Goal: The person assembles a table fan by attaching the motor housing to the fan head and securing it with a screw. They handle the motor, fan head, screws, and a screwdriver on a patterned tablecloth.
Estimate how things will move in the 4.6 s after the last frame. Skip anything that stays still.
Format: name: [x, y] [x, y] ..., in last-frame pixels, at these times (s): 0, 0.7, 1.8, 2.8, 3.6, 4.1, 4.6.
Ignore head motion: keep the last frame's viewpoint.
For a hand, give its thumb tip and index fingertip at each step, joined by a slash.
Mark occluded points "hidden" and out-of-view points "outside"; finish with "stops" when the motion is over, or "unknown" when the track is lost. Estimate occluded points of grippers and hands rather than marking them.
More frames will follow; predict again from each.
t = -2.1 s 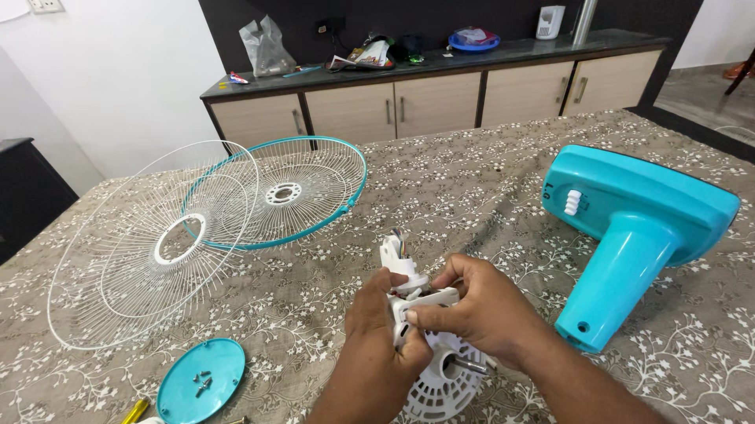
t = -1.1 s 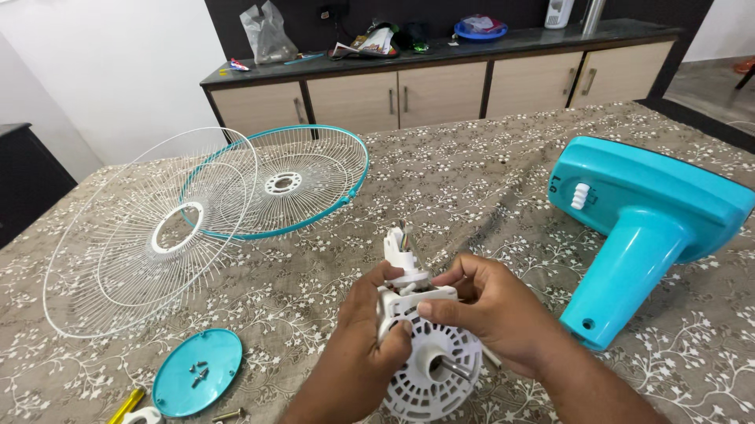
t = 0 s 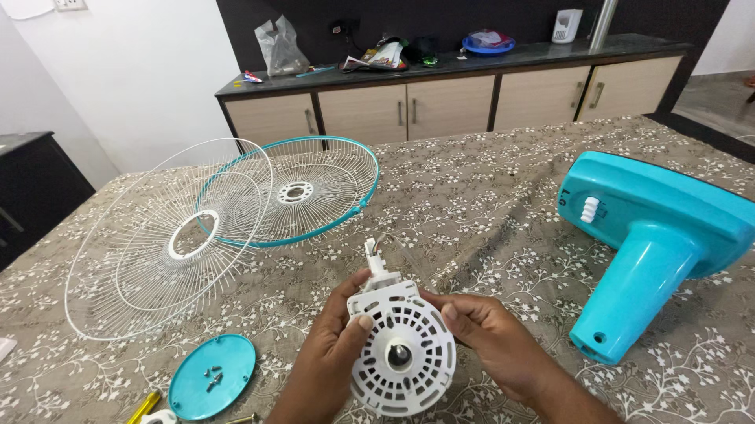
white fan motor housing: [399, 344] [392, 330] [437, 369] [409, 349] [381, 340] [342, 325] [342, 318]
white motor cable: hidden hidden [475, 260] [500, 296] [486, 308] [493, 301] [495, 288]
left hand: [368, 319]/[369, 275] [365, 340]/[360, 275] [432, 409]/[403, 305] [398, 402]/[372, 297] [358, 401]/[325, 297] [322, 378]/[293, 296] [328, 361]/[294, 295]
right hand: [440, 305]/[416, 298] [429, 302]/[408, 301] [483, 350]/[459, 322] [489, 319]/[465, 330] [458, 317]/[432, 334] [425, 307]/[416, 302] [514, 281]/[500, 291]

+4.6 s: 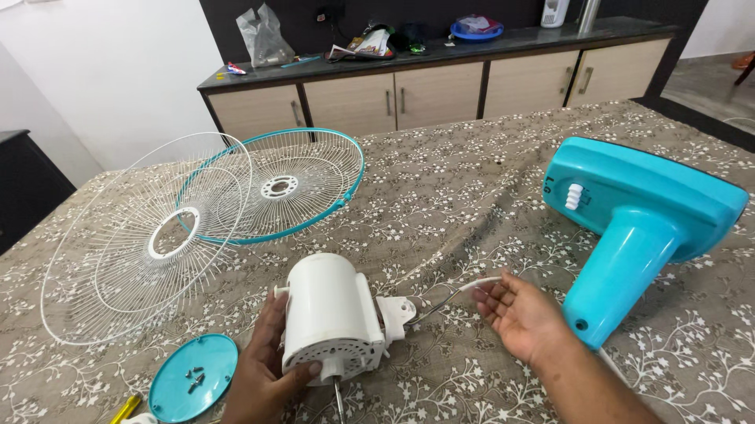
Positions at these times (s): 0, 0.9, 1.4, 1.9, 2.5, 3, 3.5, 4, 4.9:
white fan motor housing: [330, 318] [338, 307] [318, 308] [321, 307] [329, 298] [329, 313] stops
turquoise fan base: [639, 221] [639, 221] [639, 221] [639, 221] [631, 224] [626, 226] [622, 228] [619, 232] [601, 227]
white motor cable: [486, 281] [536, 302] [499, 296] [497, 322] [567, 341] [567, 341] [460, 327] [511, 326] [491, 309]
left hand: [317, 363]/[281, 295] [365, 370]/[355, 342] [357, 369]/[326, 326] [355, 366]/[322, 322] [387, 348]/[347, 323] outside/[617, 421] [544, 383]/[531, 369] [493, 341]/[488, 333] [475, 325]/[470, 319]
right hand: [505, 273]/[491, 283] [507, 337]/[517, 327] [500, 335]/[514, 279] [518, 367]/[503, 325] [619, 298]/[615, 295] [585, 295]/[577, 297] [604, 283]/[588, 291] [558, 268]/[542, 276] [554, 267]/[557, 270]

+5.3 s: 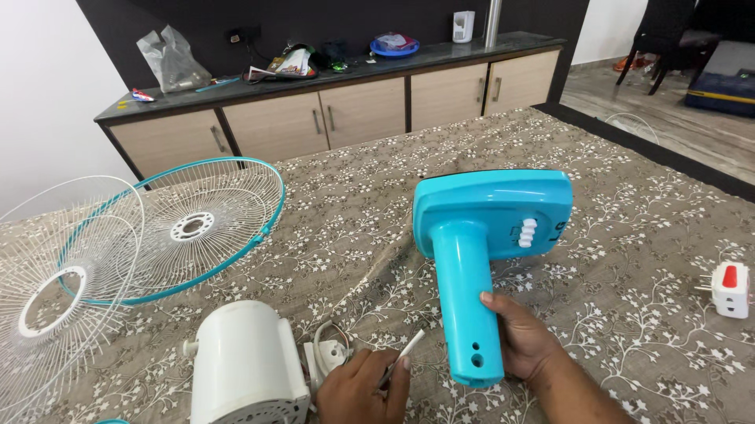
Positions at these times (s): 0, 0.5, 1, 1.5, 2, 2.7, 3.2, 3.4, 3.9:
turquoise fan base: [481, 241] [509, 239] [511, 249] [504, 246] [494, 239] [484, 245] [485, 252] [486, 249] [482, 254]
white motor cable: [408, 347] [413, 354] [403, 373] [342, 361] [421, 327] hidden hidden hidden [388, 413]
left hand: [403, 359]/[397, 354] [407, 368]/[400, 373] [417, 373]/[404, 366] [410, 372]/[410, 348] [429, 324]/[417, 321] [421, 356]/[403, 354] [404, 355]/[397, 357] [408, 365]/[389, 366] [395, 405]/[395, 336]
right hand: [483, 292]/[454, 295] [482, 280]/[467, 279] [467, 304]/[462, 287] [472, 295]/[462, 286] [473, 248]/[454, 257] [462, 260]/[447, 267] [462, 270]/[445, 280] [459, 272]/[445, 281] [458, 279]/[438, 287]

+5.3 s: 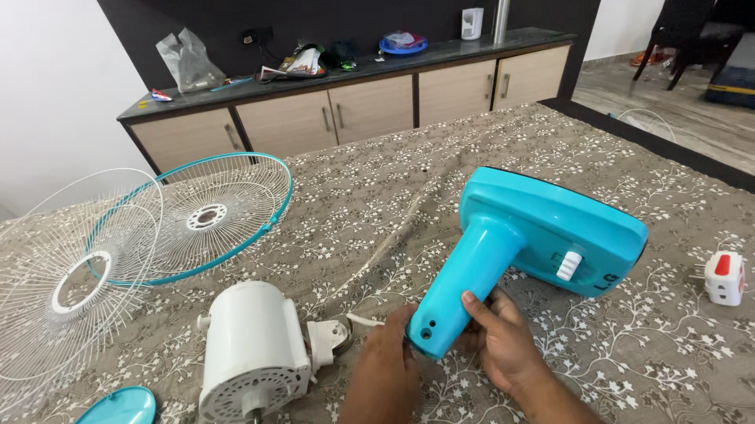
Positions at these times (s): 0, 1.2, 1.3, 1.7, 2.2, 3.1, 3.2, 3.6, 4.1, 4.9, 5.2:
turquoise fan base: [521, 245] [524, 250] [532, 248] [534, 246] stops
white motor cable: [368, 322] [391, 330] [394, 329] [399, 329] [392, 334] [389, 341] [390, 343] [389, 340] [385, 345] [379, 350] [377, 348]
left hand: [403, 350]/[408, 313] [388, 355]/[381, 319] [383, 358]/[379, 326] [382, 352]/[380, 342] [379, 350]/[380, 341] [367, 358]/[372, 349] [368, 358]/[372, 349] [367, 362]/[374, 345] [369, 356]/[370, 310] [351, 349]/[348, 345] [351, 351]/[346, 350]
right hand: [467, 293]/[463, 283] [459, 300]/[462, 291] [461, 300]/[467, 287] [451, 316]/[467, 278] [410, 335]/[411, 333] [407, 338]/[399, 333] [412, 342]/[400, 337] [414, 340]/[397, 329] [406, 344]/[400, 342] [408, 346]/[395, 331] [404, 345]/[388, 333]

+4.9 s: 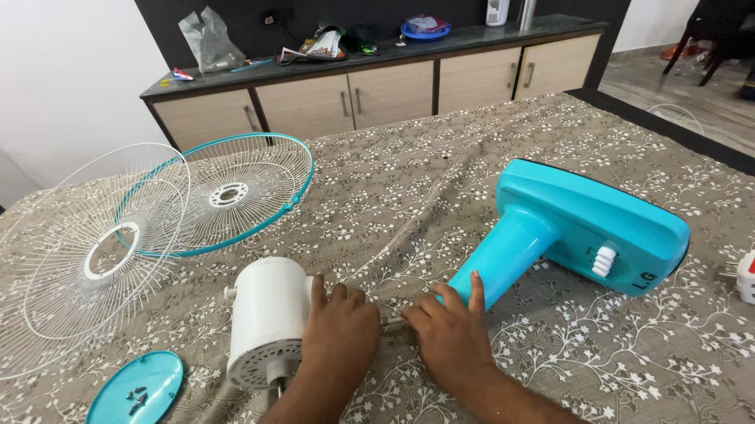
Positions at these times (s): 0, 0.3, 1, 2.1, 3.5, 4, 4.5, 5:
white fan motor housing: [271, 322] [271, 322] [271, 322] [271, 322] [271, 322] [290, 306] [269, 317] [267, 317]
turquoise fan base: [559, 233] [559, 233] [559, 233] [559, 233] [516, 243] [515, 244] [503, 244] [503, 242]
white motor cable: [393, 326] [389, 324] [388, 320] [386, 326] hidden [343, 312] stops
left hand: [365, 325]/[362, 321] [365, 326]/[360, 325] [357, 333]/[354, 322] [353, 334]/[350, 325] [375, 338]/[373, 292] [327, 316]/[297, 274] [283, 323]/[261, 285] [275, 327]/[255, 289]
right hand: [420, 324]/[408, 310] [416, 324]/[401, 311] [417, 324]/[406, 310] [414, 325]/[401, 317] [441, 279]/[442, 284] [437, 277]/[439, 281] [419, 263]/[417, 269] [416, 259]/[421, 261]

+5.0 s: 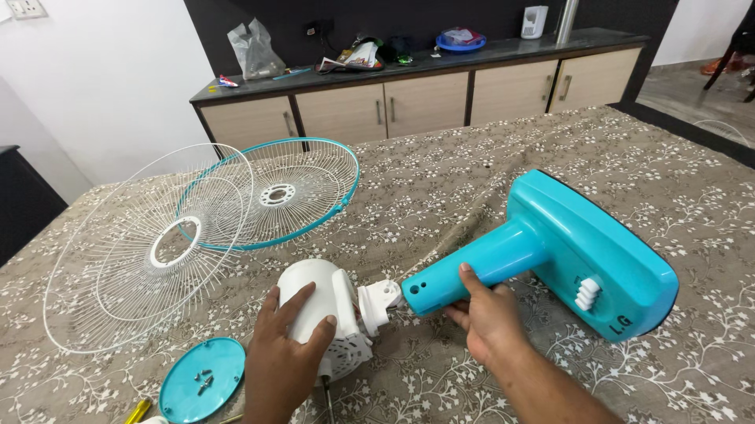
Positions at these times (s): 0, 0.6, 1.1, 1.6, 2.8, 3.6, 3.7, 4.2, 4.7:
turquoise fan base: [559, 256] [549, 250] [554, 242] [608, 241] [644, 238] [644, 240] [644, 240] [636, 240] [636, 240]
white motor cable: [398, 306] [398, 306] [398, 306] [398, 306] [508, 320] [523, 342] [523, 342] [526, 333] [510, 348]
left hand: [329, 326]/[310, 289] [328, 331]/[318, 299] [315, 327]/[298, 292] [341, 327]/[348, 290] [480, 352]/[474, 342] [500, 383]/[489, 367] [499, 380]/[493, 366] [494, 362]/[490, 352] [463, 389]/[463, 385]
right hand: [465, 268]/[468, 271] [459, 256]/[457, 262] [471, 241]/[466, 250] [531, 262]/[525, 269] [567, 258]/[571, 250] [565, 259]/[565, 253] [566, 259]/[564, 254] [561, 258]/[561, 257] [559, 258]/[556, 258]

